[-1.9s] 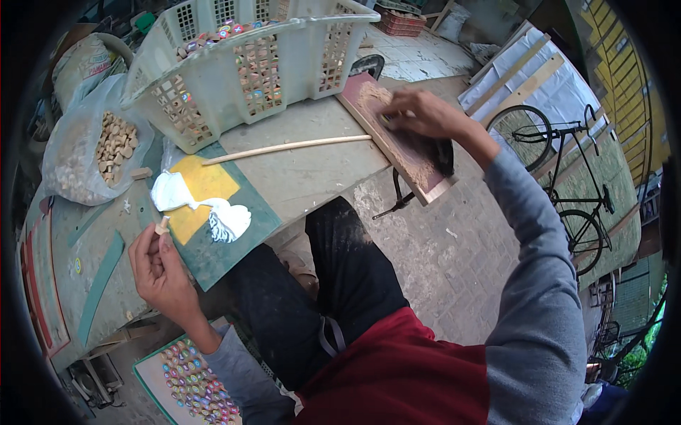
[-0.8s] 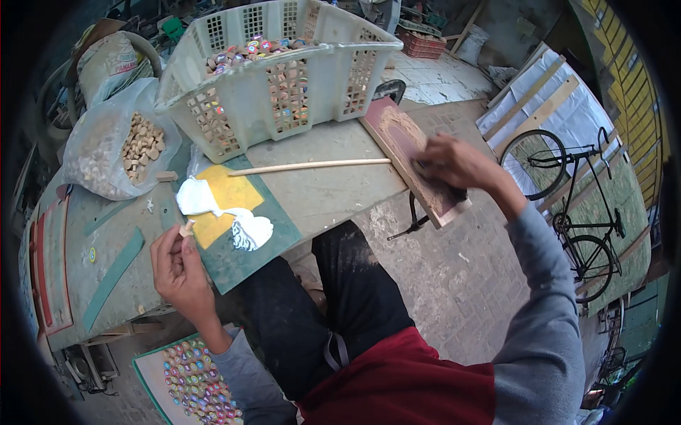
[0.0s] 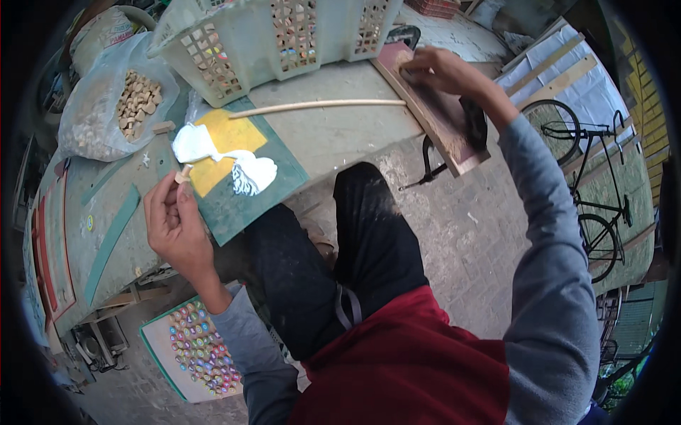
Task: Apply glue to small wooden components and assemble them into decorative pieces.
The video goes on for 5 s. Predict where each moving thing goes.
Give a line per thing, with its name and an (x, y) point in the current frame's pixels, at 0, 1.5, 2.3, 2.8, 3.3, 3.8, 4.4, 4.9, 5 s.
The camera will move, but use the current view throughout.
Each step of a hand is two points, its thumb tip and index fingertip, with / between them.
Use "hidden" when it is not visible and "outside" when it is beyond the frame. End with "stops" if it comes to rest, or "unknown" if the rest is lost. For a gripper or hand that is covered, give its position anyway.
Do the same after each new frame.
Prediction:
small wooden knob peg: (183, 174) (182, 173) (206, 210) (197, 204) (270, 228) (291, 229) (300, 235) (307, 243) (308, 244)
round wooden letter disc: (408, 72) hidden (416, 161) (360, 200) (305, 218) (313, 220) (319, 226) (325, 231) (325, 232)
left hand: (180, 189)/(172, 171) (183, 186)/(174, 169) (200, 223)/(185, 194) (197, 217)/(189, 194) (259, 245)/(254, 214) (286, 245)/(279, 216) (294, 250)/(288, 224) (297, 257)/(298, 233) (299, 259)/(298, 235)
right hand: (414, 76)/(403, 65) (422, 86)/(412, 74) (440, 172)/(410, 131) (380, 205)/(349, 180) (325, 225)/(297, 198) (333, 229)/(302, 200) (336, 235)/(308, 202) (338, 246)/(318, 205) (337, 248)/(320, 207)

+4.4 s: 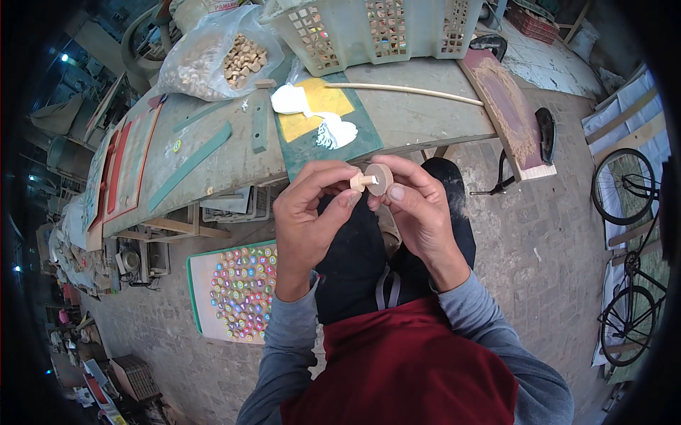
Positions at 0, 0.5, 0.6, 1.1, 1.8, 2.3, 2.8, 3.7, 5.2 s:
small wooden knob peg: (361, 182) (364, 189) (365, 190) (362, 199) (352, 196) (355, 204) (359, 204) (361, 190) (393, 236)
round wooden letter disc: (379, 180) (382, 183) (382, 184) (382, 193) (369, 191) (374, 202) (376, 201) (367, 180) (389, 220)
left hand: (352, 194)/(353, 169) (353, 200)/(359, 177) (354, 202)/(358, 178) (358, 214)/(358, 187) (349, 210)/(347, 181) (356, 221)/(349, 193) (360, 219)/(355, 193) (365, 203)/(358, 176) (417, 272)/(386, 186)
right hand: (391, 190)/(375, 159) (389, 199)/(381, 160) (389, 202)/(383, 162) (383, 212)/(381, 176) (374, 209)/(367, 164) (371, 220)/(364, 177) (373, 219)/(363, 187) (382, 178)/(350, 173) (373, 254)/(372, 203)

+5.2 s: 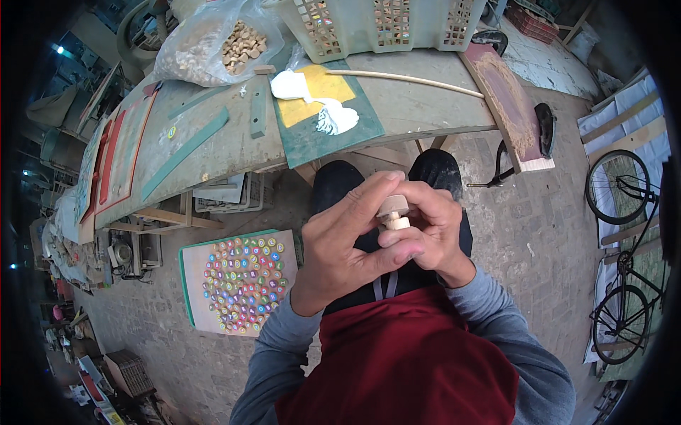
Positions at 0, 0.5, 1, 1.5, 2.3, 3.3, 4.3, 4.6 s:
small wooden knob peg: (397, 222) (380, 213) (342, 241) hidden hidden hidden hidden hidden
round wooden letter disc: (393, 205) (378, 198) (338, 233) hidden hidden hidden hidden hidden
left hand: (421, 259)/(391, 171) (394, 228)/(342, 148) (328, 231)/(327, 199) (244, 286)/(243, 281) (233, 276)/(224, 271) (209, 261)/(205, 265) (163, 183)/(163, 175) (194, 110)/(191, 100)
right hand: (376, 240)/(376, 188) (368, 224)/(365, 184) (338, 253)/(322, 221) (380, 206)/(377, 182) (420, 166)/(421, 160) (433, 169)/(435, 163) (415, 178)/(416, 172) (408, 172)/(408, 166)

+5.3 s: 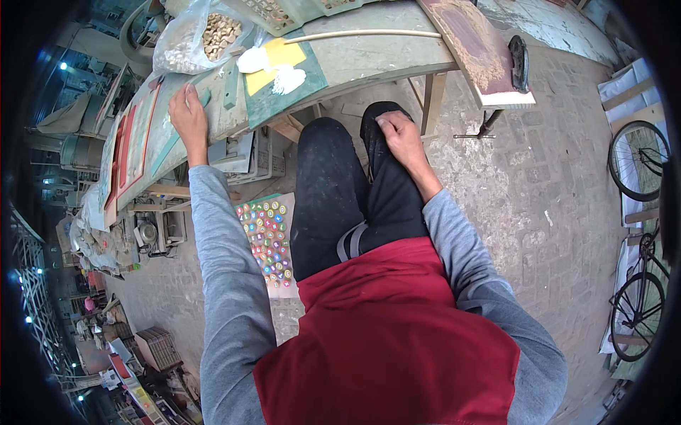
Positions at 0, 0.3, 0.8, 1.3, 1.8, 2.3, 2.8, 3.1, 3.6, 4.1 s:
left hand: (191, 88)/(188, 83) (190, 85)/(187, 83) (183, 90)/(183, 85) (180, 94)/(183, 90) (179, 93)/(182, 90) (177, 96)/(183, 92) (181, 97)/(185, 91) (183, 95)/(186, 88) (193, 96)/(192, 91) (230, 36)/(232, 34)
right hand: (382, 121)/(379, 119) (366, 129)/(365, 125) (360, 143)/(360, 136) (365, 143)/(365, 138) (376, 138)/(374, 133) (394, 133)/(391, 129) (402, 132)/(400, 128) (393, 132)/(390, 129) (361, 144)/(369, 142) (365, 137)/(376, 137)

